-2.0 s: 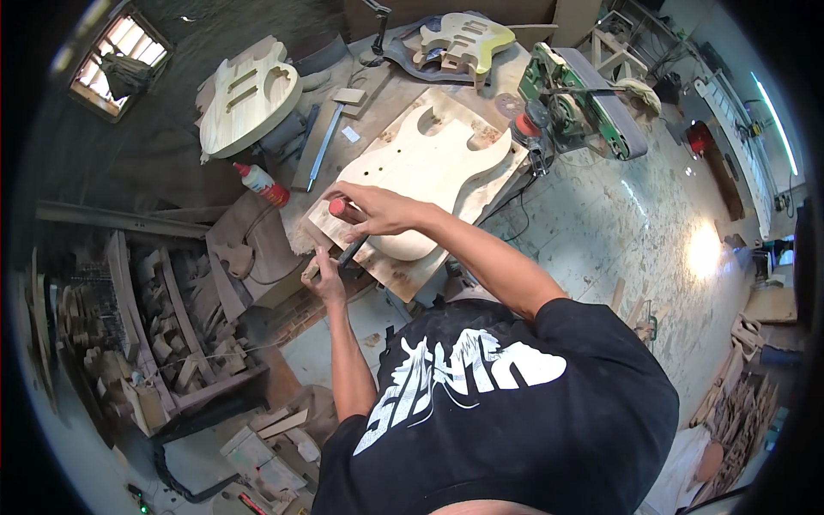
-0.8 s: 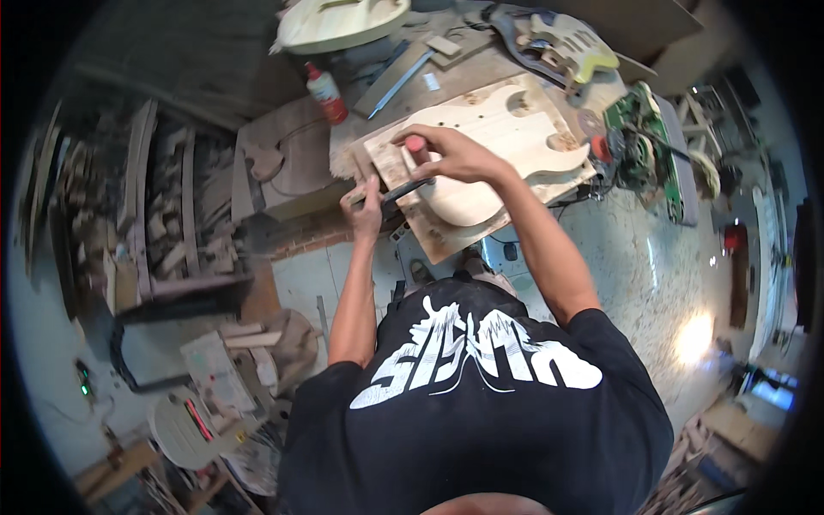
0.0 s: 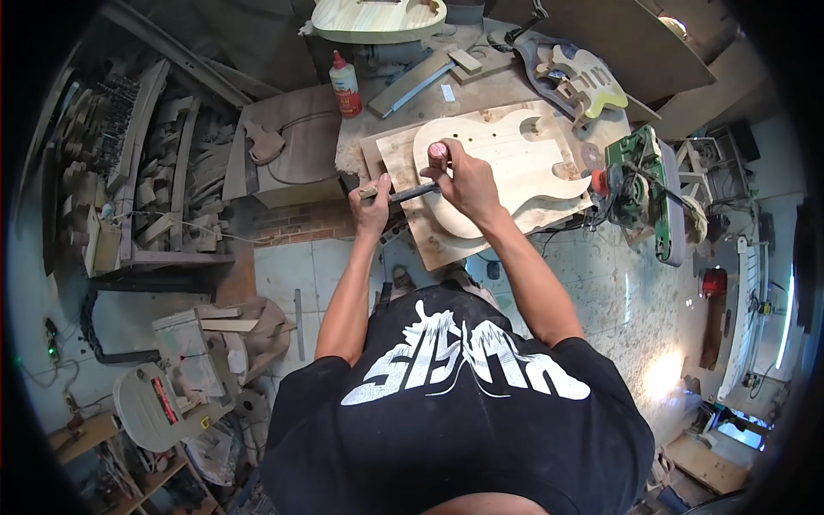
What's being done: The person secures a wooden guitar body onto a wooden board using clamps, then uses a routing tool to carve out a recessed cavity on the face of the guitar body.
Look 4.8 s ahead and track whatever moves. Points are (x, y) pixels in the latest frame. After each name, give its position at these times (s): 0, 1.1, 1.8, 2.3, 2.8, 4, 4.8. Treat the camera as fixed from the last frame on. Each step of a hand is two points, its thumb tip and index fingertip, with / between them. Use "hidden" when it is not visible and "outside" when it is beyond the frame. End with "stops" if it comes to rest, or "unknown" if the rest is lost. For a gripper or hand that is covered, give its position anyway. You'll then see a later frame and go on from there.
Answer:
small red-handled bar clamp: (411, 192) (411, 192) (411, 193) (414, 190) (409, 190) (400, 132) (376, 133)
plain wooden guitar body with small holes: (502, 164) (502, 164) (502, 164) (502, 164) (502, 164) (490, 143) (468, 142)
rectangular wooden board: (487, 178) (487, 178) (487, 178) (487, 178) (487, 178) (476, 161) (461, 155)
left hand: (384, 175)/(386, 197) (384, 177)/(387, 197) (383, 176)/(385, 200) (383, 175)/(386, 199) (377, 179)/(378, 203) (368, 109)/(355, 133) (354, 114)/(349, 130)
right hand: (433, 172)/(440, 155) (432, 170)/(440, 147) (432, 165)/(435, 145) (440, 170)/(444, 141) (521, 258)/(516, 253) (487, 226)/(468, 222) (472, 221)/(452, 220)

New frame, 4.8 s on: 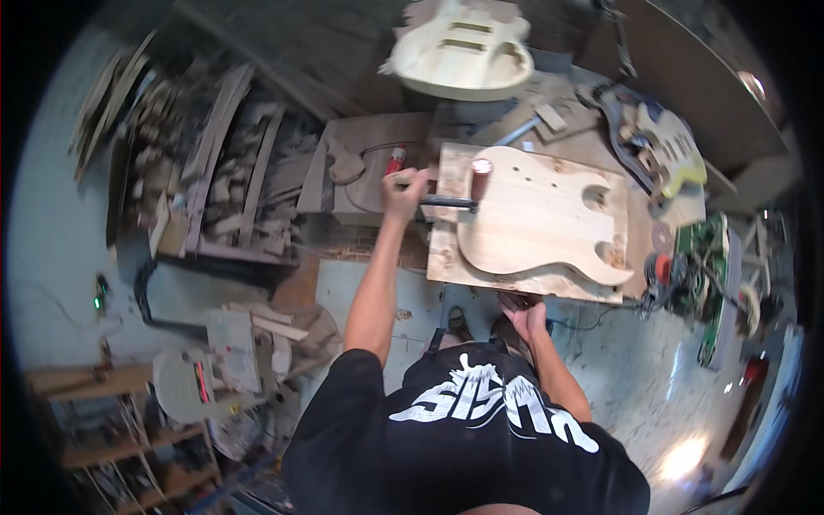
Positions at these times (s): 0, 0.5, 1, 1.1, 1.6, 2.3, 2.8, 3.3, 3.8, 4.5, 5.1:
large red-handled bar clamp: (712, 281) (712, 281) (712, 281) (712, 281) (712, 281) (748, 304) (740, 287) (718, 264) (678, 246) (650, 212) (636, 208)
plain wooden guitar body with small holes: (538, 215) (538, 214) (538, 214) (538, 214) (538, 214) (538, 214) (538, 214) (527, 212) (530, 210) (523, 209) (513, 209)
left hand: (427, 172)/(422, 188) (420, 201)/(402, 180) (413, 300)/(413, 303) (430, 307)/(429, 310) (495, 324)/(490, 324) (531, 322)/(526, 324) (548, 286)/(559, 280) stops
right hand: (531, 289)/(512, 283) (539, 313)/(535, 312) (646, 343)/(639, 337) (694, 344)/(688, 336) (755, 306)/(736, 308) (763, 298)/(762, 297) (754, 285)/(752, 281) (730, 266)/(729, 263) (695, 250)/(693, 248) (678, 221)/(672, 214) (668, 220)/(662, 210)

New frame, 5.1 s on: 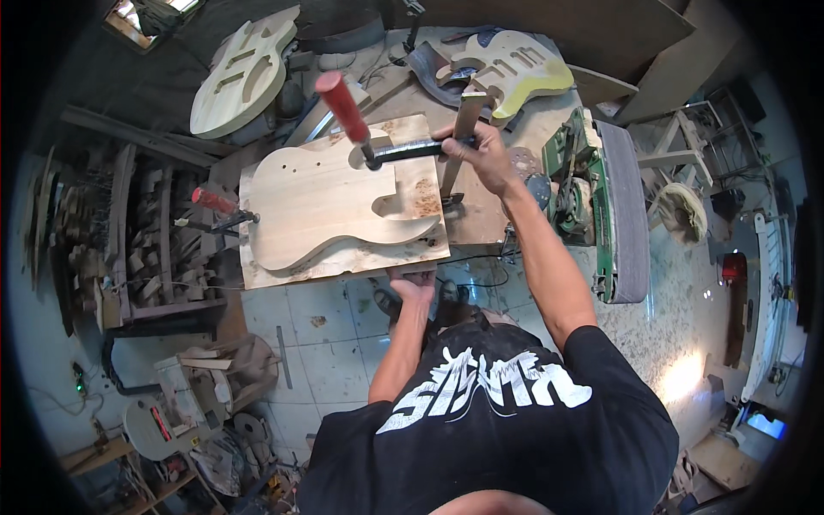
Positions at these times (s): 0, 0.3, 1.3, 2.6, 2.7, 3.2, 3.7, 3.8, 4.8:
large red-handled bar clamp: (435, 148) (434, 161) (432, 176) stops
left hand: (386, 261)/(405, 248) (387, 262)/(405, 250) (388, 262)/(409, 250) (382, 133)/(366, 143) (387, 128)/(378, 136) (389, 112)/(383, 142) (394, 122)/(380, 146) (382, 114)/(384, 135) (391, 130)/(379, 143)
right hand: (442, 145)/(436, 137) (438, 161)/(431, 151) (435, 181)/(431, 173) (437, 166)/(435, 167) (439, 166)/(437, 166) (449, 166)/(446, 166) (450, 168)/(450, 167) stops

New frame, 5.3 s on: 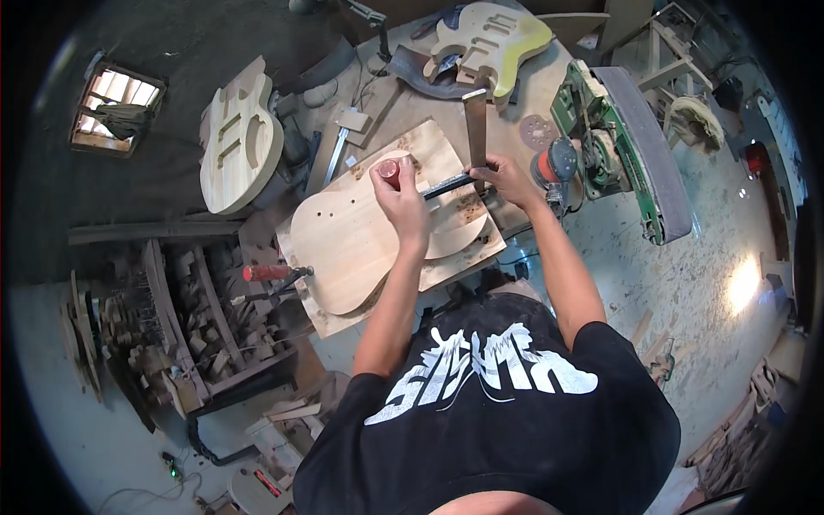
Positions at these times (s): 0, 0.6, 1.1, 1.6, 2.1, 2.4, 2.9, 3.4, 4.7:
left hand: (407, 156)/(408, 169) (397, 167)/(401, 176) (407, 167)/(400, 173) (410, 183)/(396, 185) (406, 195)/(389, 191) (397, 164)/(396, 178) (398, 187)/(390, 189) (400, 194)/(383, 190) (403, 169)/(394, 185)
right hand: (470, 173)/(467, 171) (475, 185)/(469, 182) (474, 182)/(468, 180) (474, 177)/(468, 177) (472, 176)/(468, 176) (471, 175)/(466, 173) (470, 176)/(462, 174) (465, 178)/(458, 174) (510, 206)/(512, 196)

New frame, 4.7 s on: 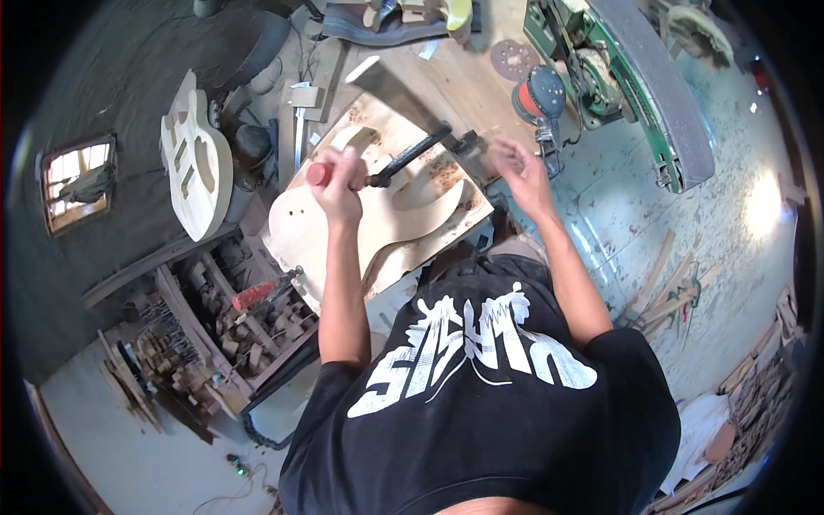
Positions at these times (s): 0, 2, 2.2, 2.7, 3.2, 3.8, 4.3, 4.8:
large red-handled bar clamp: (422, 145) (418, 146) (416, 149) (412, 146) (417, 144) (428, 136) (434, 132) (426, 136)
left hand: (347, 155)/(343, 175) (345, 137)/(354, 160) (370, 186)/(348, 184) (361, 150)/(359, 171) (373, 142)/(369, 167) (389, 134)/(378, 146) (404, 151)/(389, 146) (401, 145)/(377, 150)
right hand: (491, 157)/(493, 142) (407, 119)/(432, 98) (409, 128)/(435, 108) (420, 134)/(438, 116) (419, 122)/(434, 118) (430, 102)/(446, 99) (448, 86)/(457, 84) (437, 94)/(452, 91)

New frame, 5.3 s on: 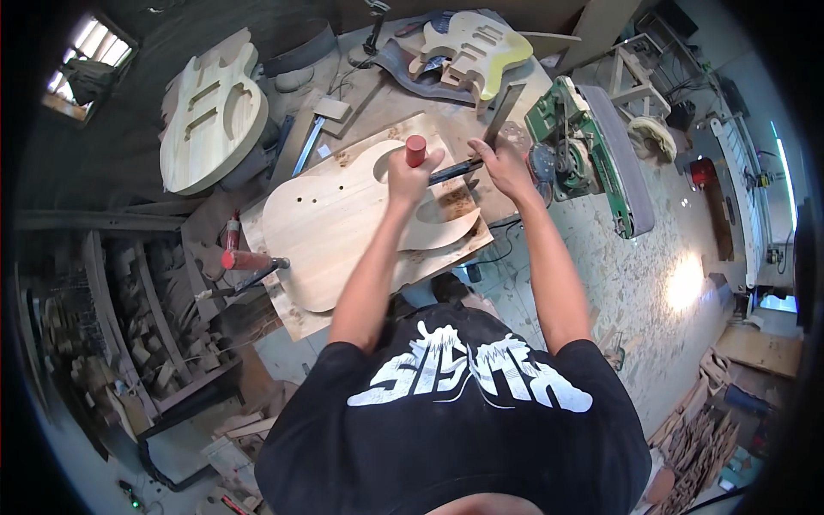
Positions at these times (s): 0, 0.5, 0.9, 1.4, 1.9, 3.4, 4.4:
left hand: (436, 153)/(422, 169) (423, 144)/(418, 166) (424, 185)/(404, 176) (430, 179)/(405, 176) (409, 152)/(403, 172) (426, 186)/(404, 177) (416, 194)/(409, 187)
right hand: (473, 141)/(476, 145) (469, 141)/(472, 141) (464, 143)/(469, 140) (465, 146)/(469, 135) (460, 149)/(469, 136) (462, 144)/(468, 129) (385, 146)/(397, 168)

